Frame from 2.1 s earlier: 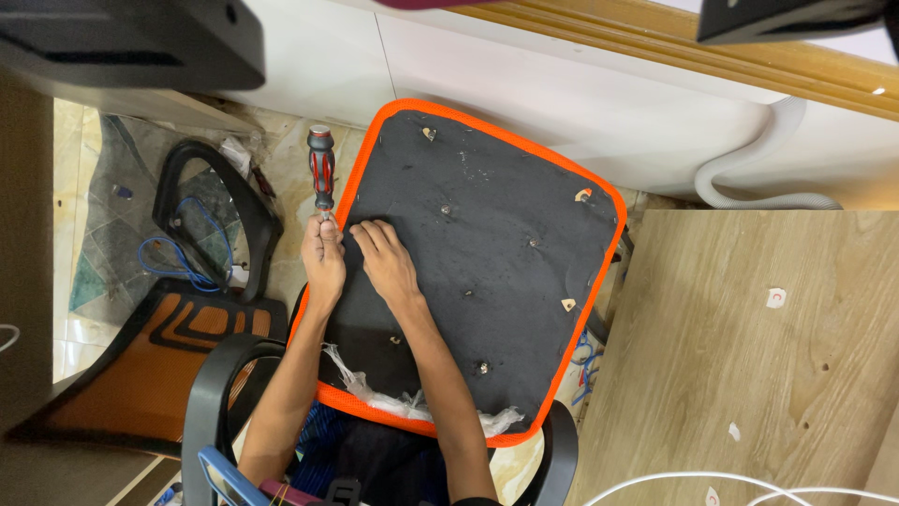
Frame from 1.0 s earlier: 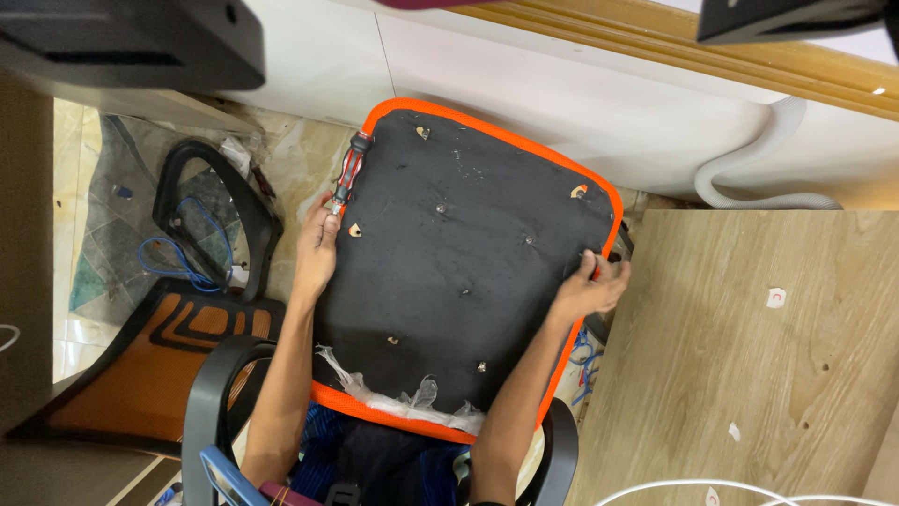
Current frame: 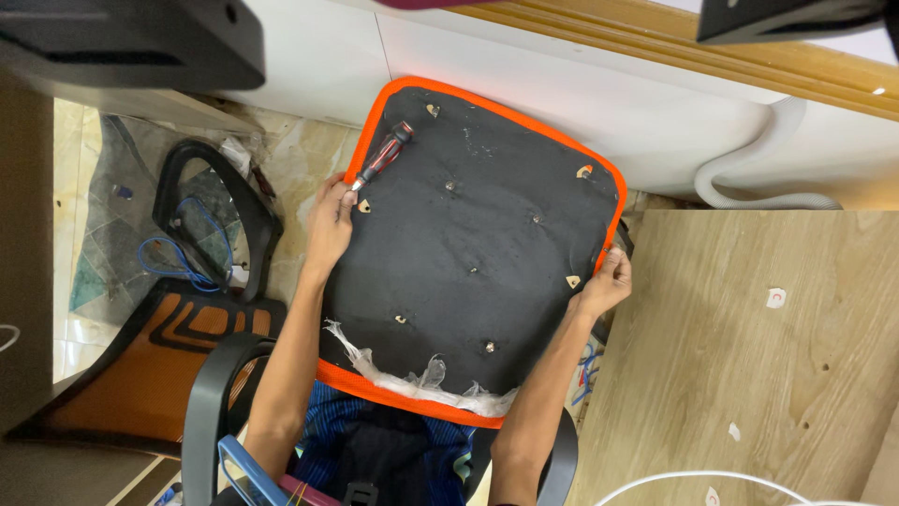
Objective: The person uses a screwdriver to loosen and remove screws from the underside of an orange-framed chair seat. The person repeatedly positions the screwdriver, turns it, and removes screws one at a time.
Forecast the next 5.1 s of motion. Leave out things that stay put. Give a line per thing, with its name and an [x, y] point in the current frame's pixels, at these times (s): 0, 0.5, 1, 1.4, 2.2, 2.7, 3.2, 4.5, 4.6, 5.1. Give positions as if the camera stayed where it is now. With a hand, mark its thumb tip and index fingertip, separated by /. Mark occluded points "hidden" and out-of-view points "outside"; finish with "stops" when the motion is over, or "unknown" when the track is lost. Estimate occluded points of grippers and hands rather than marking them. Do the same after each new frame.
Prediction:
orange-edged chair seat: [468, 250] [439, 252] stops
red and black screwdriver: [381, 157] [420, 218] [404, 231] [399, 239] [388, 256] [396, 276] [397, 278] stops
small dark screw: hidden [405, 289] [389, 326] [379, 328] [382, 339] stops
left hand: [351, 191]/[353, 186] [398, 231]/[406, 234] [393, 247]/[400, 254] [387, 253]/[393, 260] [380, 268]/[390, 273] [384, 280]/[391, 289] stops
right hand: [616, 247]/[611, 242] [398, 297]/[401, 282] [388, 332]/[390, 320] [381, 332]/[383, 322] [383, 348]/[381, 337] [376, 344]/[394, 342] [378, 349]/[389, 341] [376, 350]/[383, 336] stops

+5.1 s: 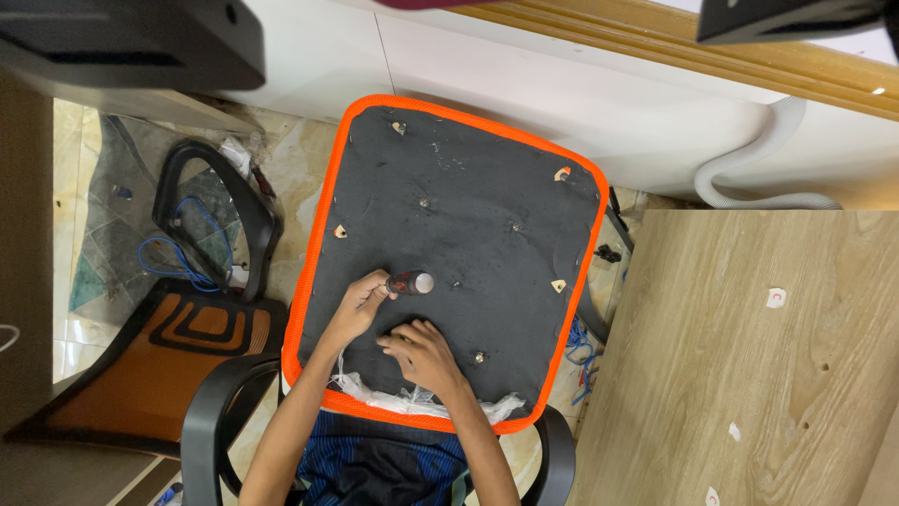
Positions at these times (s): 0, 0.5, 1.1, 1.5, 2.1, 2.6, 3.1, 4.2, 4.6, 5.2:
red and black screwdriver: [405, 284] [406, 285] [407, 285] [409, 285] [410, 287] [413, 287] [414, 288] [415, 288] [414, 312] [390, 323]
left hand: [390, 284]/[398, 292] [390, 285]/[397, 291] [391, 285]/[398, 292] [392, 286]/[397, 293] [392, 286]/[397, 292] [393, 286]/[397, 291] [393, 288]/[399, 290] [394, 287]/[399, 292] [402, 313]/[413, 317] [400, 346]/[397, 346]
right hand: [381, 355]/[382, 341] [379, 357]/[386, 338] [379, 356]/[384, 338] [380, 353]/[382, 342] [379, 354]/[381, 341] [379, 358]/[382, 338] [377, 355]/[386, 339] [380, 351]/[384, 341] [388, 341]/[399, 314] [403, 344]/[399, 348]

